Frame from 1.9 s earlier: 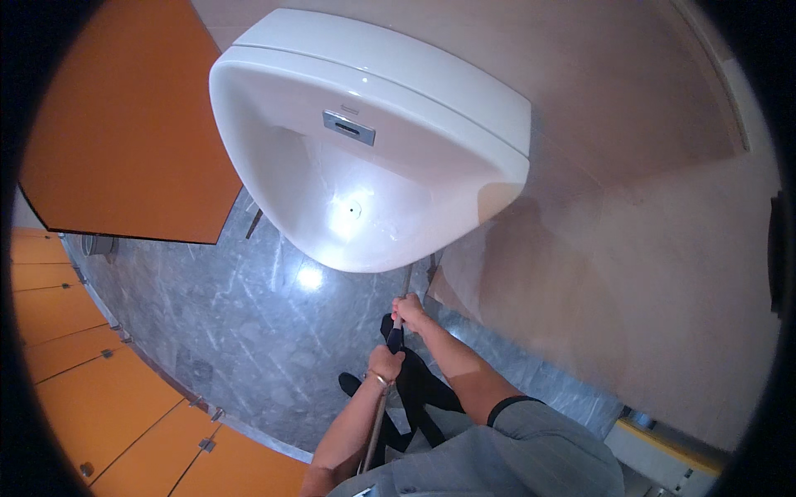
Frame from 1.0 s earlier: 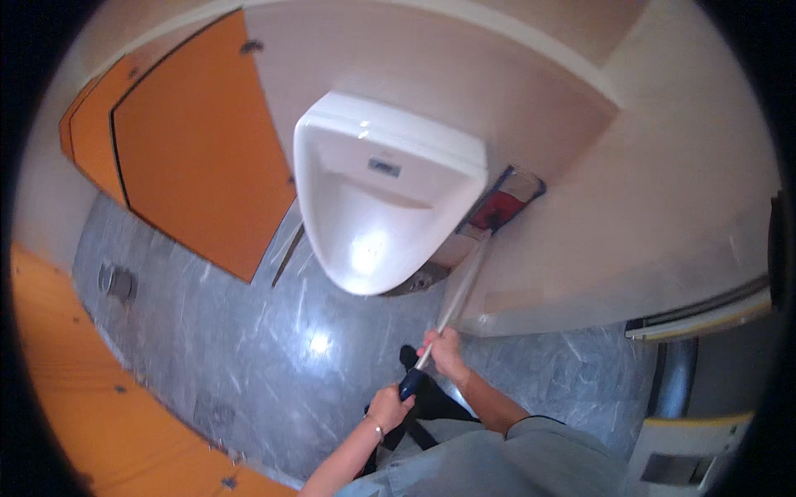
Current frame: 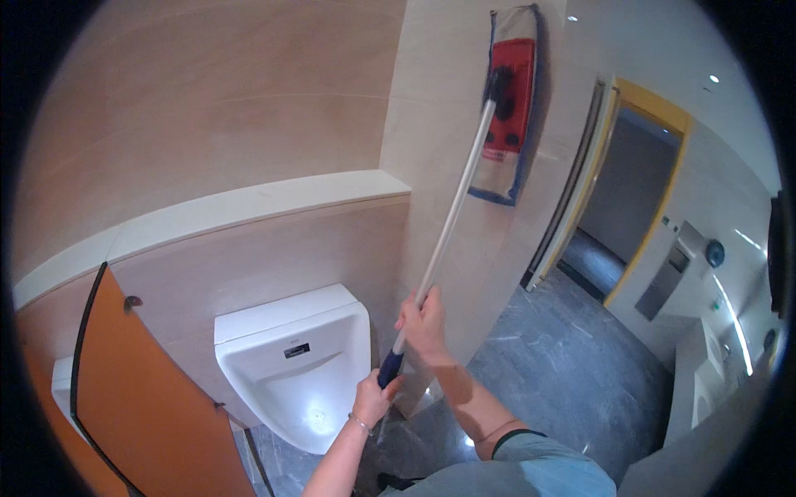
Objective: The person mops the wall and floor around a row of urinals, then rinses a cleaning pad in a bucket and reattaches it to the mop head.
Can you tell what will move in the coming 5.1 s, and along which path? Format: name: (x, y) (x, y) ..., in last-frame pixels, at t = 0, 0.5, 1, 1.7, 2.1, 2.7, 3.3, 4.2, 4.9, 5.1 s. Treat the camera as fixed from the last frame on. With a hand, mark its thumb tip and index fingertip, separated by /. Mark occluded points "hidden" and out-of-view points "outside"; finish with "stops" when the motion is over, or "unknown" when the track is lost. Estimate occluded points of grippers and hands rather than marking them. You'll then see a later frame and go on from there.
flat mop with red head and metal handle: (502, 89) (443, 270) (432, 307) (399, 360) (401, 362) (405, 356) (405, 361) outside hidden hidden
blue and white mop pad: (507, 106) (447, 263) (435, 304) (401, 357) (401, 361) (406, 354) (407, 357) outside hidden hidden
left hand: (402, 381)/(388, 383) (338, 490)/(328, 495) outside (376, 445)/(365, 458) (397, 405)/(392, 415) (403, 409)/(398, 416) outside outside unknown
right hand: (408, 302)/(413, 299) (352, 429)/(362, 426) (358, 445)/(365, 443) (373, 425)/(376, 427) (387, 407)/(387, 409) (390, 408)/(391, 410) (356, 463)/(358, 463) outside unknown

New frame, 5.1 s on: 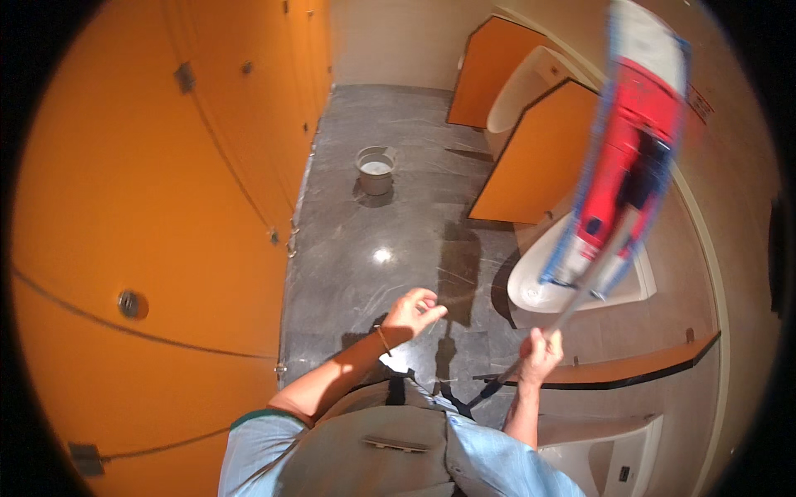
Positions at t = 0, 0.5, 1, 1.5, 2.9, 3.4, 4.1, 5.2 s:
flat mop with red head and metal handle: (638, 168) (472, 122) (420, 99) (367, 77) (378, 64) (389, 55) (395, 55) (417, 82)
blue and white mop pad: (624, 155) (472, 119) (420, 84) (359, 59) (373, 47) (382, 40) (388, 34) (379, 73)
left hand: (443, 311)/(435, 299) (458, 151)/(446, 145) (400, 49)/(393, 54) (356, 46)/(356, 47) (374, 38)/(374, 38) (382, 38)/(381, 41) (387, 42)/(388, 41) (377, 72)/(378, 73)
right hand: (537, 330)/(538, 338) (489, 227)/(490, 233) (443, 155)/(446, 159) (376, 109)/(380, 115) (389, 73)/(392, 75) (387, 62)/(388, 63) (392, 61)/(393, 63) (401, 87)/(401, 88)

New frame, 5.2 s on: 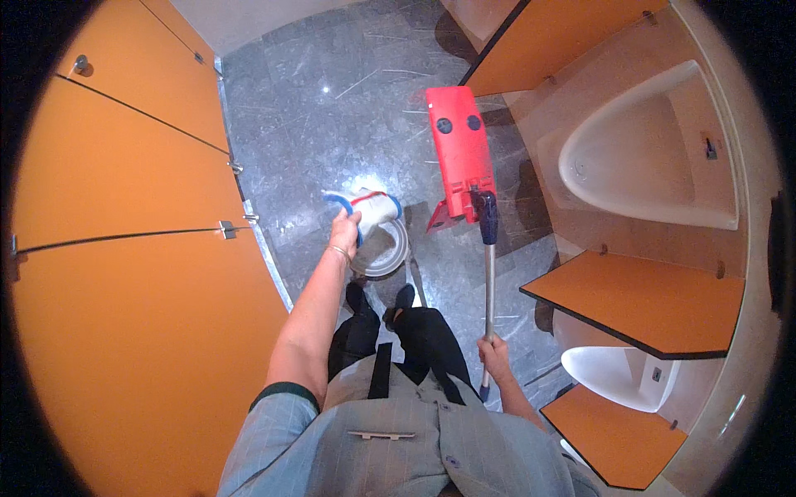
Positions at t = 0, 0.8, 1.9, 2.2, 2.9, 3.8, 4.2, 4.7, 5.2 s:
flat mop with red head and metal handle: (474, 190) (429, 166) (402, 182) stops
blue and white mop pad: (367, 211) (375, 229) (375, 235) (373, 241) (367, 234) (373, 239) (365, 237) (374, 235) (372, 236)
left hand: (359, 213)/(360, 204) (376, 236)/(369, 237) (378, 240)/(377, 231) (370, 236)/(364, 231) (364, 224)/(367, 227) (372, 234)/(360, 230) (362, 228)/(368, 229) (370, 229)/(375, 232) (372, 233)/(363, 234)
right hand: (480, 342)/(483, 348) (426, 239)/(431, 242) (393, 222)/(396, 215) (376, 236)/(377, 232) (364, 235)/(365, 236) (381, 235)/(382, 233) (361, 240)/(363, 234) (375, 225)/(379, 225) (378, 234)/(382, 236)

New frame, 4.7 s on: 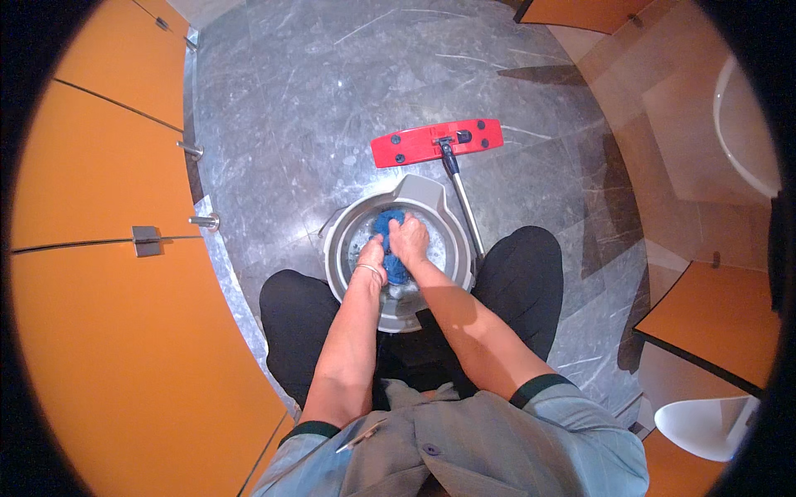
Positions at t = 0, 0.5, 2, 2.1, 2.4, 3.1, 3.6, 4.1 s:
blue and white mop pad: (392, 246) (388, 248) (392, 245) (390, 239) (396, 236) (420, 252) (409, 253) (395, 258)
left hand: (382, 232)/(395, 238) (388, 242)/(370, 244) (388, 239)/(376, 233) (388, 238)/(378, 230) (380, 234)/(375, 228) (416, 255)/(415, 256) (377, 232)/(414, 244) (383, 239)/(395, 235)
right hand: (394, 222)/(403, 223) (401, 244)/(409, 247) (397, 235)/(402, 235) (398, 234)/(404, 233) (408, 239)/(414, 226) (415, 239)/(409, 249) (404, 270)/(417, 259) (422, 246)/(426, 248)

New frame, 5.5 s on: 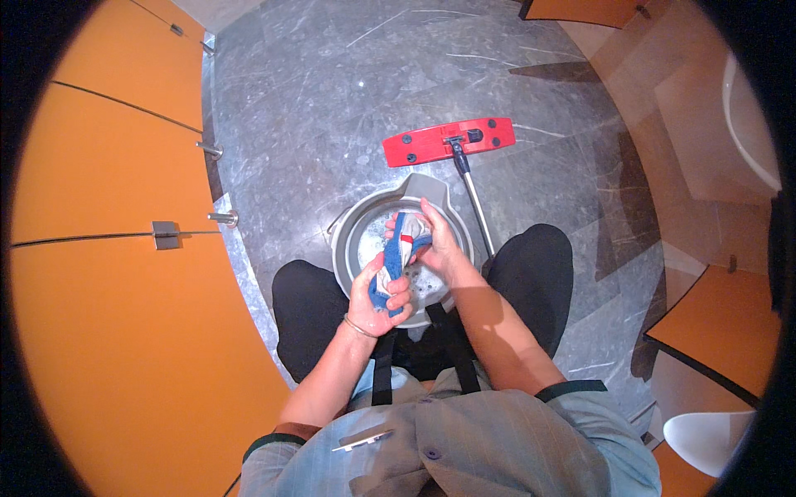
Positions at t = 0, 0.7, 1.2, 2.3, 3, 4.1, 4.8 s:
blue and white mop pad: (398, 258) (415, 260) (400, 253) (397, 271) (390, 237) (378, 283) (379, 266)
left hand: (379, 256)/(412, 260) (423, 275)/(408, 275) (404, 265)/(392, 269) (391, 236)/(397, 253) (372, 242)/(358, 213) (342, 245)/(357, 232) (329, 221)/(349, 220)
right hand: (426, 200)/(399, 214) (399, 224)/(406, 228) (388, 211)/(397, 213) (406, 242)/(403, 249) (415, 239)/(411, 225) (403, 300)/(396, 251) (407, 279)/(403, 252)

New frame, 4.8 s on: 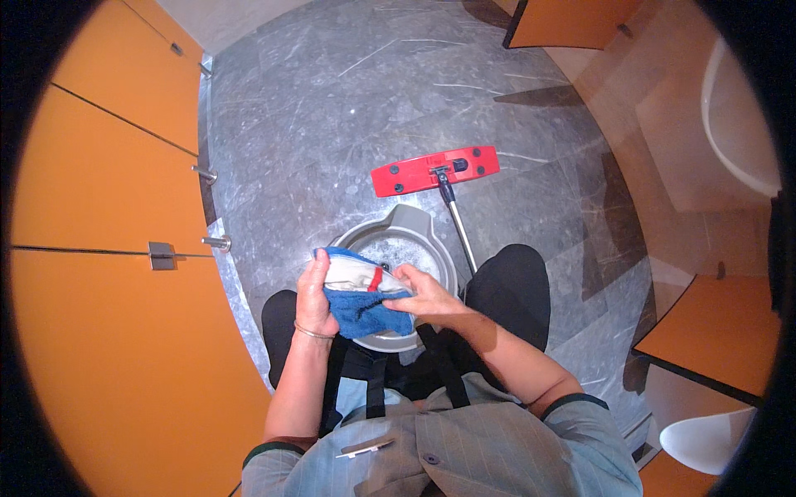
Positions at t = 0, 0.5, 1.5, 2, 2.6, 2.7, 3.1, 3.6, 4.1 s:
blue and white mop pad: (364, 293) (394, 302) (381, 263) (404, 287) (381, 293) (382, 290) (404, 306) (384, 298) (385, 297)
left hand: (318, 252)/(338, 251) (338, 279)/(389, 284) (401, 291)/(391, 293) (352, 263)/(410, 275) (350, 271)/(343, 269) (368, 275)/(352, 270) (434, 353)/(445, 344) (420, 326)/(423, 320) (423, 327)/(433, 318)
right hand: (391, 305)/(387, 280) (406, 258)/(387, 242) (366, 242)/(381, 244) (354, 346)/(351, 335) (416, 277)/(405, 277) (415, 258)/(404, 262) (362, 282)/(367, 294) (359, 277)/(360, 279) (355, 264)/(361, 265)

